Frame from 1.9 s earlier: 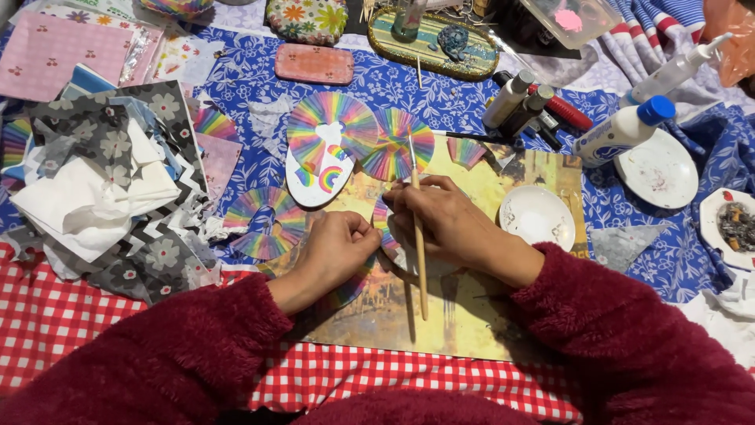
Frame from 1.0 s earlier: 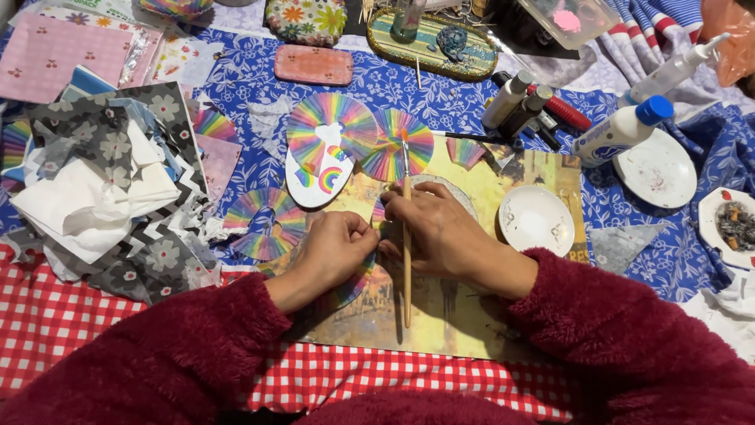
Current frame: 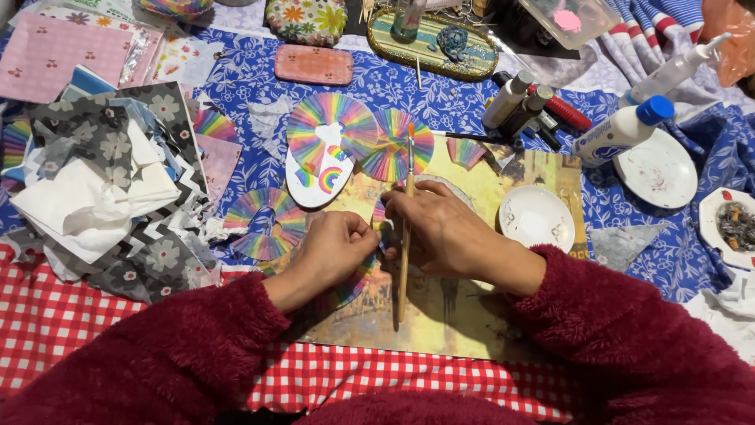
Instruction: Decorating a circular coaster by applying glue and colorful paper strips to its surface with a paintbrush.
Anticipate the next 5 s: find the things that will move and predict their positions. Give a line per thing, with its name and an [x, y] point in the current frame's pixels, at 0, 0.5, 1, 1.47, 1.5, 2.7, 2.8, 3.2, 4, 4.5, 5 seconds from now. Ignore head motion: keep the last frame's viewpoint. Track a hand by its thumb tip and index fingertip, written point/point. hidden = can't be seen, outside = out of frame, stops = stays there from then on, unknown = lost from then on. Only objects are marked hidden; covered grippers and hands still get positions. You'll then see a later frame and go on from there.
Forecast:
wooden paintbrush: [406, 224] [406, 222] [432, 206] [422, 222] [422, 222] [416, 219] [416, 218] [420, 210] [416, 215] stops
short rainbow paper strip: [380, 220] [380, 212] [384, 215] [381, 216] [381, 216] [378, 236] [378, 236] [375, 222] [381, 241] [380, 242] [376, 232]
left hand: [374, 235]/[366, 244] [390, 261]/[385, 255] [384, 264]/[385, 253] [381, 261]/[380, 250] [380, 260]/[378, 251] [388, 250]/[378, 199] [389, 253]/[376, 200] [379, 241]/[368, 193] [389, 252]/[383, 196] [389, 253]/[379, 192] [364, 249]/[376, 207]
right hand: [391, 259]/[383, 201] [396, 263]/[383, 199] [414, 218]/[407, 188] [408, 229]/[396, 201] [408, 229]/[396, 201] [407, 223]/[395, 189] [408, 221]/[397, 186] [414, 211]/[406, 183] [411, 220]/[397, 184] [412, 219]/[397, 188] [410, 220]/[392, 192]

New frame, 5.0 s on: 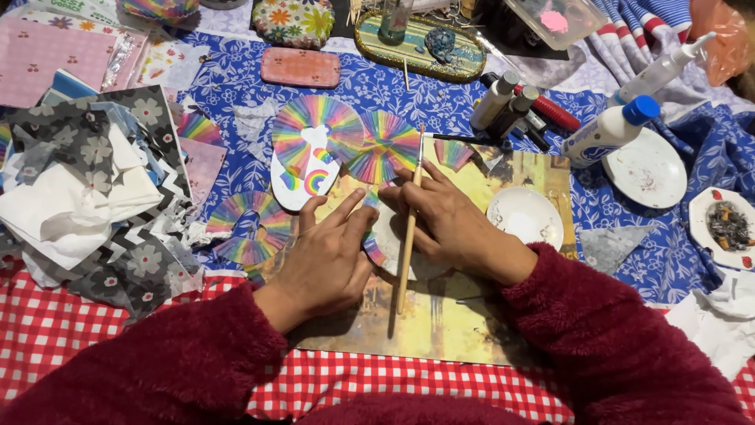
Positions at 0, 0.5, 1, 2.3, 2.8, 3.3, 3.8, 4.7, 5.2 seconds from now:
wooden paintbrush: [410, 220] [408, 224] [408, 228] [407, 269] [417, 284] [424, 285] [438, 227] [434, 236] [413, 220]
short rainbow paper strip: [370, 236] [368, 233] [367, 232] [365, 228] [365, 231] [366, 232] [367, 212] stops
left hand: [359, 253]/[371, 211] [354, 247]/[359, 207] [359, 250]/[359, 201] [349, 240]/[355, 206] [349, 241]/[358, 212] [351, 241]/[360, 216] [362, 279]/[374, 259] stops
right hand: [405, 223]/[386, 196] [399, 229]/[381, 202] [400, 227]/[375, 196] [410, 284]/[379, 256] [416, 296]/[370, 261] [422, 292]/[367, 258] [419, 237]/[422, 225] [421, 249]/[399, 218] [407, 232]/[393, 208]

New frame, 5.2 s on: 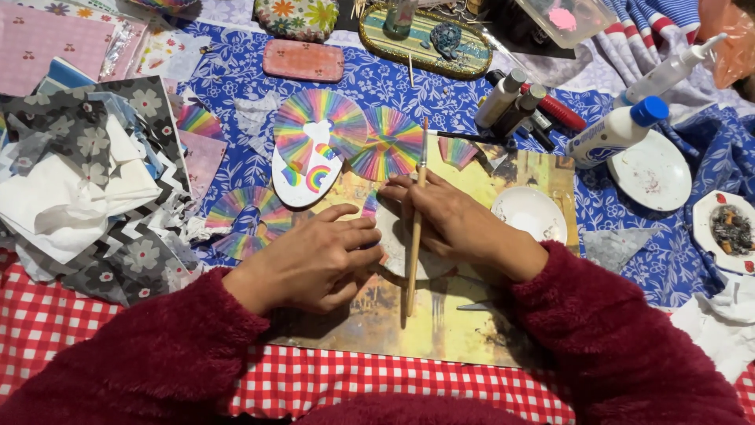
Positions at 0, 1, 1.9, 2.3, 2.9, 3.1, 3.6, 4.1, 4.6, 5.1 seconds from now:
wooden paintbrush: [416, 217] [414, 220] [414, 216] [426, 210] [467, 214] [481, 212] [456, 197] [441, 188] [494, 171] [496, 163]
short rainbow paper strip: [370, 214] [371, 236] [370, 236] [371, 235] [368, 222] stops
left hand: [362, 280]/[377, 255] [377, 258]/[368, 200] [380, 265]/[365, 195] [379, 265]/[365, 197] [382, 235]/[379, 177] [385, 233]/[382, 169] [379, 209]/[369, 149] [333, 178]/[338, 149] [397, 312]/[390, 291] [412, 365]/[385, 339]
right hand: [410, 229]/[396, 204] [413, 215]/[390, 189] [409, 207]/[396, 190] [411, 205]/[413, 164] [425, 187]/[458, 205] [455, 179]/[456, 202] [409, 185]/[423, 180] [418, 184]/[411, 174] [443, 168]/[439, 175] [439, 162]/[443, 170]

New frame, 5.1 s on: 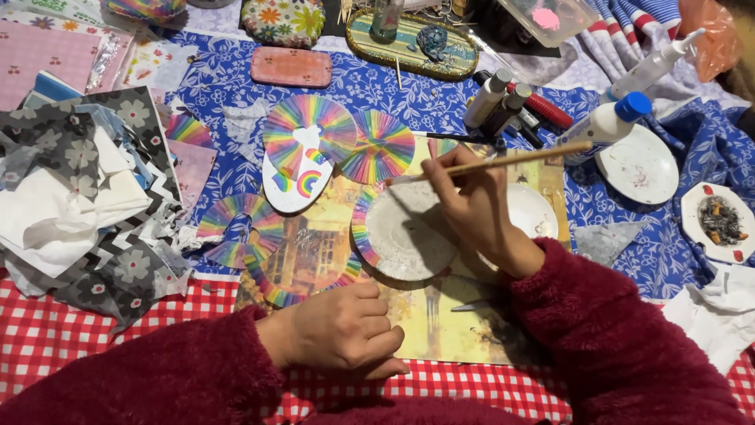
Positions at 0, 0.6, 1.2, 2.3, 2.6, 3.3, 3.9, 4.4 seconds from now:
wooden paintbrush: [484, 164] [465, 170] [475, 177] [458, 189] [459, 188] [463, 197] [453, 203] [448, 213]
right hand: [427, 164]/[431, 172] [411, 175]/[412, 175] [416, 178]/[418, 176] [401, 191]/[405, 184] [406, 188]/[408, 182] [402, 194]/[408, 186] [394, 212]/[392, 208] [394, 241]/[394, 241]

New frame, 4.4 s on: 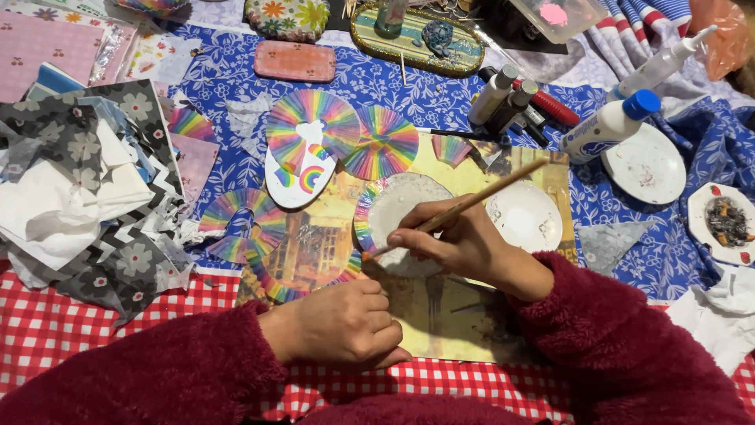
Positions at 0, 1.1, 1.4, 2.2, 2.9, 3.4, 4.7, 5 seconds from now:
wooden paintbrush: [453, 211] [460, 209] [460, 206] [465, 201] [484, 188] [461, 196] stops
left hand: [408, 357]/[376, 336] [406, 356]/[373, 336] [406, 356]/[373, 336] [404, 354]/[371, 336] [374, 263]/[363, 262] [365, 271]/[363, 271] [368, 273]/[368, 257] [381, 285]/[370, 260]
right hand: [398, 239]/[398, 239] [400, 227]/[408, 233] [404, 225]/[420, 238] [403, 215]/[404, 218] [421, 197]/[422, 212] [404, 206]/[403, 206] stops

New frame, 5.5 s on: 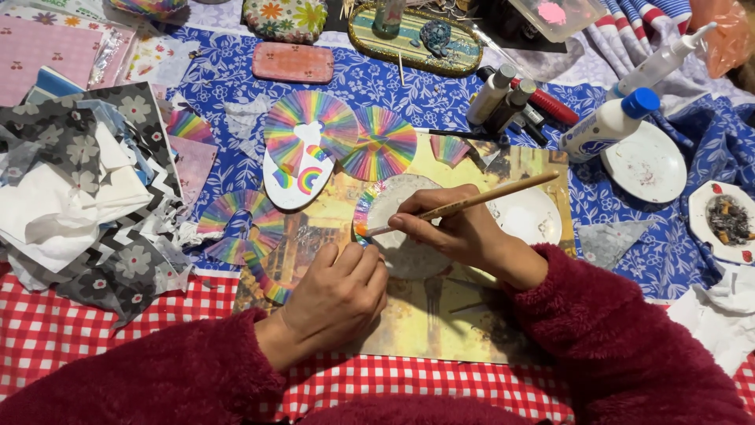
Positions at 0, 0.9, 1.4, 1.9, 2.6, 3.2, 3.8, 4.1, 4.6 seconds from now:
wooden paintbrush: [455, 207] [474, 219] [466, 221] [465, 227] [494, 186] [492, 183] [490, 184] [485, 183] [476, 187]
left hand: [381, 287]/[367, 276] [380, 297]/[361, 292] [385, 340]/[359, 336] [385, 339]/[359, 336] [362, 274]/[371, 253] [366, 271]/[368, 258] [362, 270]/[359, 261] [367, 266]/[367, 254] [363, 269]/[367, 256]
right hand: [398, 223]/[399, 222] [413, 240]/[431, 244] [406, 244]/[415, 246] [404, 251]/[412, 251] [427, 199]/[436, 219] [425, 201]/[432, 219] [423, 204]/[433, 222] [422, 205]/[429, 222] [417, 213]/[429, 228]

